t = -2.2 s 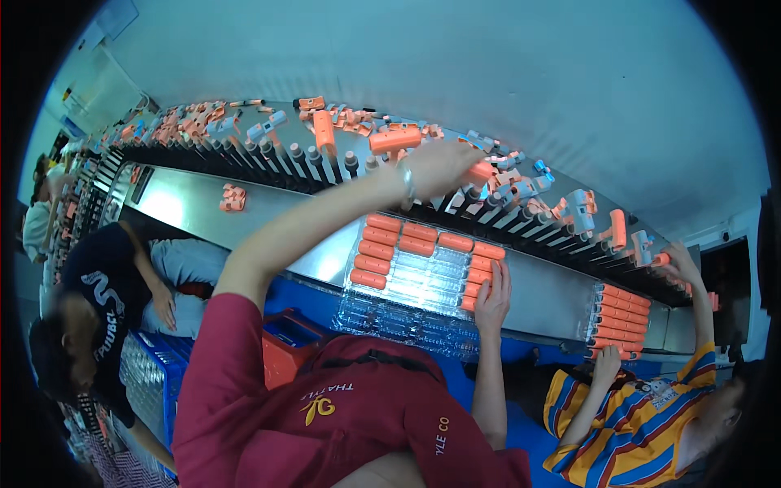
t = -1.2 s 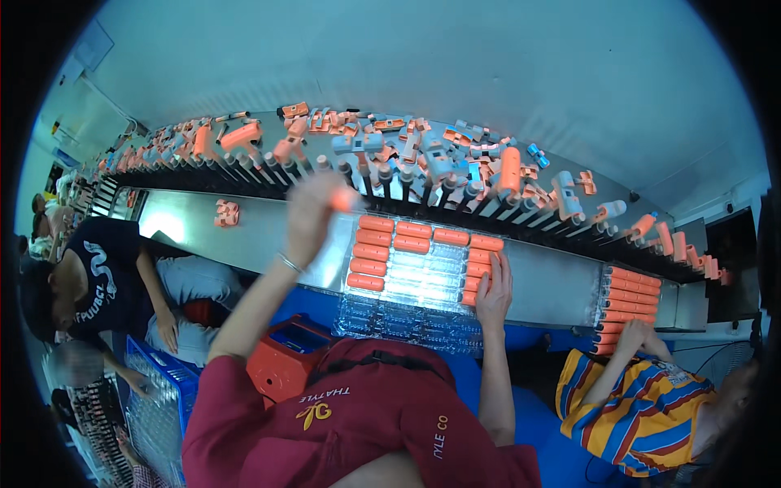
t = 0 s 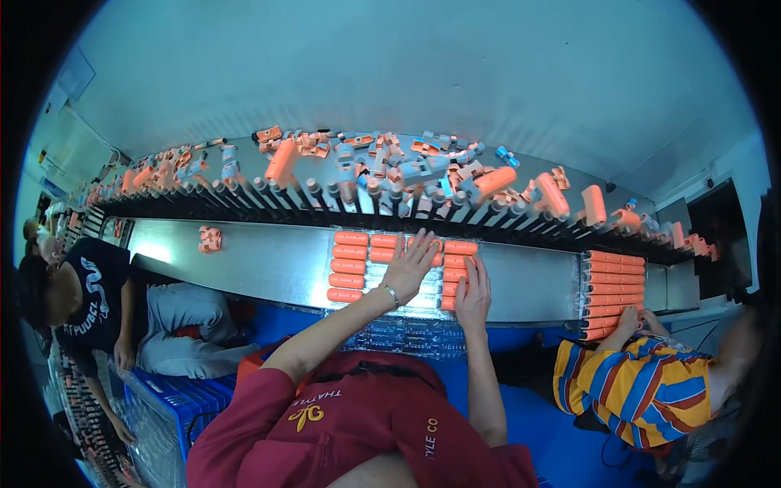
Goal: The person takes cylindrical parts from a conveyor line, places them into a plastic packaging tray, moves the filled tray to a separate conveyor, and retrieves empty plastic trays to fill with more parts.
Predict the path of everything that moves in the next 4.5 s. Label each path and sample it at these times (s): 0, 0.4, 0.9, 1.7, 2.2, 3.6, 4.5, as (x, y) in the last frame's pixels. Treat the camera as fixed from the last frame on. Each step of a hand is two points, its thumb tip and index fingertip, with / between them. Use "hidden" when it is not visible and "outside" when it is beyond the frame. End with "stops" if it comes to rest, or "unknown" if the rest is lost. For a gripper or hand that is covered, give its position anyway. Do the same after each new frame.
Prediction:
orange cylindrical part: (425, 259) (581, 266) (628, 268) stops
orange cylindrical part: (552, 195) (552, 195) (550, 197) (582, 283) (610, 278) stops
orange cylindrical part: (594, 205) (594, 205) (594, 205) (594, 205) (594, 199) (603, 290) (603, 290)
orange cylindrical part: hidden hidden hidden hidden hidden (679, 224) (657, 312)
left hand: (424, 268)/(436, 243) (529, 229)/(524, 222) (528, 203)/(535, 184) (574, 285)/(580, 258) (610, 204)/(624, 190) (673, 225)/(684, 214) (654, 321)/(662, 301)
right hand: (465, 281)/(472, 259) (500, 284)/(507, 264) (540, 287)/(545, 268) (590, 287)/(594, 270) unknown

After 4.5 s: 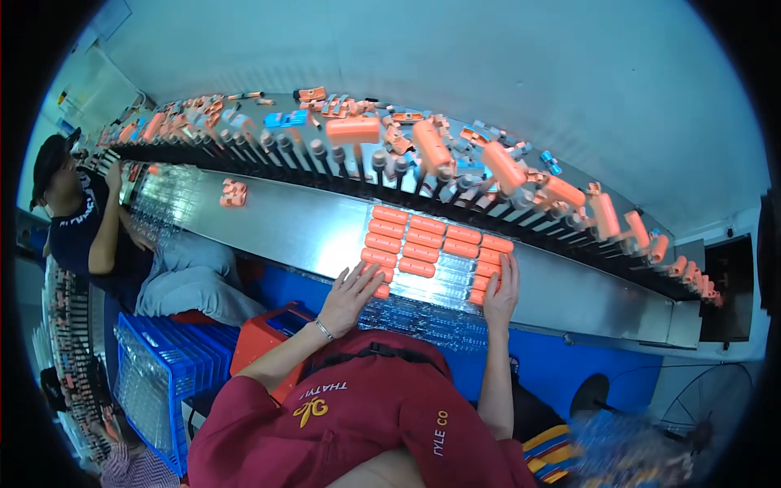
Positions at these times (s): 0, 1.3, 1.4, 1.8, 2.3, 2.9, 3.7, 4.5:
orange cylindrical part: (372, 288) (427, 301) stops
orange cylindrical part: hidden (502, 268) (524, 302) (564, 318) (591, 322) (492, 299) stops
orange cylindrical part: hidden (628, 225) (625, 221) (648, 240) (622, 303) (534, 280) stops
orange cylindrical part: hidden hidden hidden hidden (665, 241) (627, 219) (565, 334) (566, 329)
orange cylindrical part: hidden hidden hidden hidden (691, 258) (675, 250) (644, 322) (571, 304)
left hand: (369, 300)/(383, 274) (496, 279)/(511, 257) (515, 312)/(533, 291) (562, 329)/(578, 312) (585, 330)/(603, 313) (660, 256)/(655, 237) (625, 350)/(642, 331) (625, 319)/(630, 300)
right hand: (497, 276)/(504, 257) (636, 239)/(625, 220) (629, 233)/(625, 218) (647, 251)/(658, 232) (634, 304)/(637, 290) (682, 265)/(678, 248) (648, 329)/(654, 316) (726, 299)/(727, 298)

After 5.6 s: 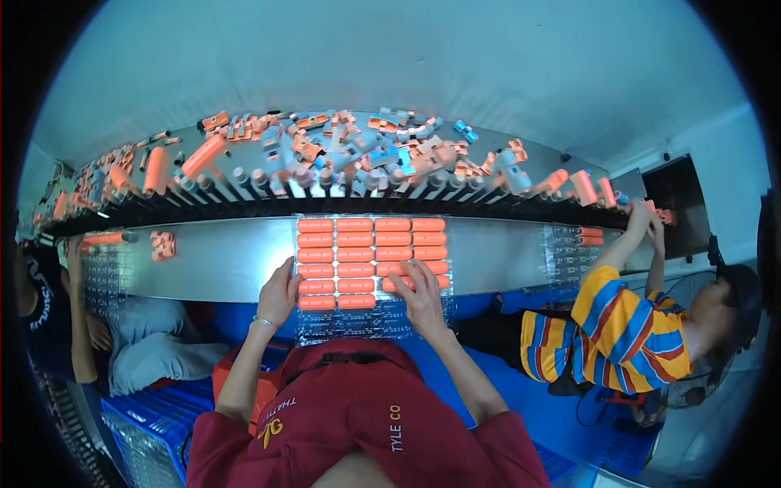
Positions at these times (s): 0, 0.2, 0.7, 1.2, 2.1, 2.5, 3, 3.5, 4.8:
orange cylindrical part: (399, 284) (410, 286) (423, 283) (437, 284) (524, 285) stops
orange cylindrical part: hidden hidden (547, 175) (532, 180) (513, 170) (534, 293) (592, 293) stops
orange cylindrical part: hidden hidden hidden hidden (647, 216) (647, 216) (636, 211) (599, 227) (484, 322)
left hand: (299, 277)/(292, 258) (304, 279)/(297, 261) (401, 310)/(417, 286) (424, 293)/(445, 275) (464, 293)/(486, 275) (471, 293)/(491, 276) (453, 277)/(459, 251) (420, 321)/(422, 324) (439, 310)/(431, 307)
right hand: (411, 287)/(402, 270) (520, 229)/(514, 223) (541, 175)/(548, 171) (516, 185)/(509, 163) (483, 175)/(481, 154) (523, 301)/(522, 285) (589, 197)/(596, 183) (549, 219)/(553, 202) (575, 190)/(578, 172)

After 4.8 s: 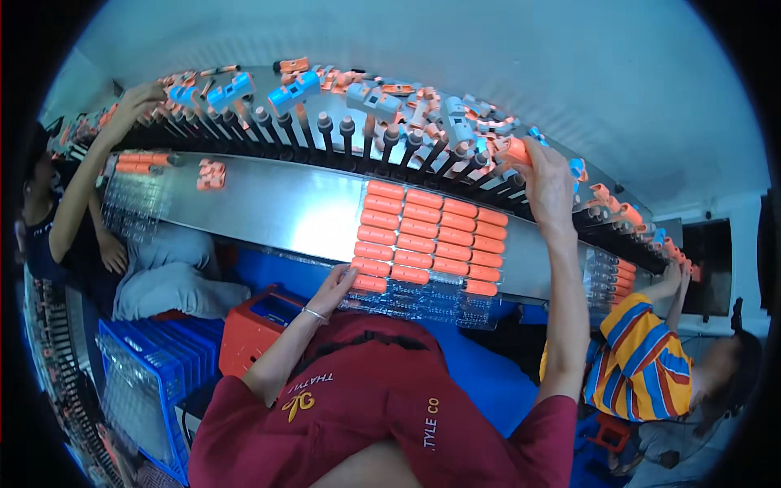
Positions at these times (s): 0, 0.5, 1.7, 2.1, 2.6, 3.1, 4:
orange cylindrical part: (517, 151) (446, 282) hidden (448, 295) stops
orange cylindrical part: hidden hidden (414, 287) (400, 304) stops
orange cylindrical part: hidden hidden hidden (603, 178) (549, 147) (495, 201) (482, 323)
left hand: (352, 270)/(356, 268) (343, 267)/(352, 266) (342, 267)/(358, 269) (332, 265)/(350, 269) (336, 265)/(355, 270) (330, 267)/(350, 272) (328, 271)/(349, 276)
right hand: (521, 165)/(526, 142) (453, 294)/(450, 275) (414, 297)/(419, 272) (481, 274)/(490, 257) (543, 152)/(553, 157) (506, 219)/(510, 187) (619, 186)/(605, 190)

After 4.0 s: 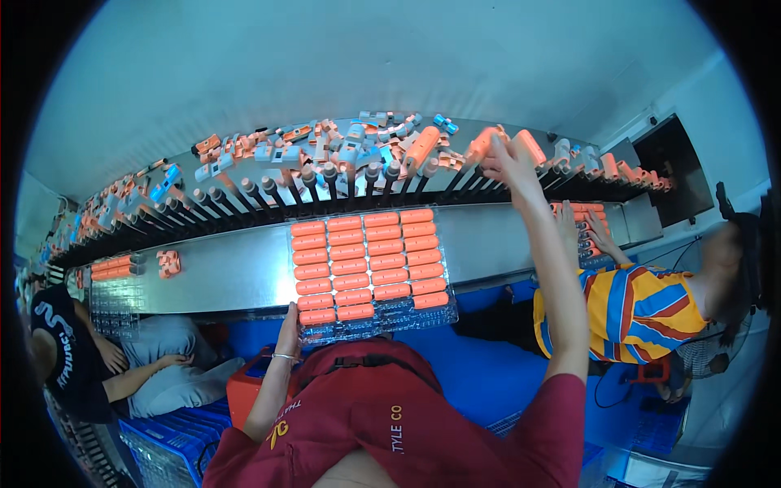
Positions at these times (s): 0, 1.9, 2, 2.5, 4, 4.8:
orange cylindrical part: (483, 145) (386, 314) stops
orange cylindrical part: hidden (472, 141) (453, 135) (377, 145) (387, 332) (387, 332)
orange cylindrical part: hidden hidden hidden hidden (501, 152) (427, 321)
right hand: (492, 144)/(487, 151) (472, 156)/(476, 151) (455, 148)/(457, 145) (398, 148)/(378, 138) (513, 138)/(524, 146) (436, 334)/(431, 315)

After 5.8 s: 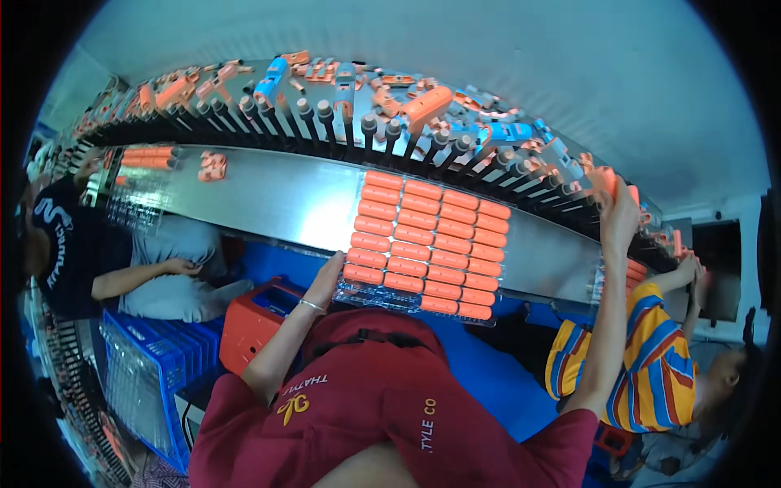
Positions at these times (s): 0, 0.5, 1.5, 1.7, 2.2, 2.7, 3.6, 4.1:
orange cylindrical part: (605, 183) (400, 297) (401, 298) (401, 298) (401, 298) (401, 298) (405, 304) (407, 306)
orange cylindrical part: hidden (604, 180) (507, 101) (491, 120) (392, 78) (282, 77) (363, 292) (362, 298)
left hand: (339, 252)/(357, 259) (340, 251)/(358, 259) (346, 247)/(366, 254) (347, 249)/(365, 254) (350, 250)/(367, 253) (353, 253)/(371, 259) (359, 260)/(377, 264) (343, 251)/(363, 257)
right hand: (605, 192)/(614, 180) (404, 312)/(407, 291) (519, 119)/(512, 94) (500, 129)/(498, 101) (400, 87)/(395, 66) (295, 78)/(290, 69) (378, 302)/(373, 279) (518, 279)/(536, 275)

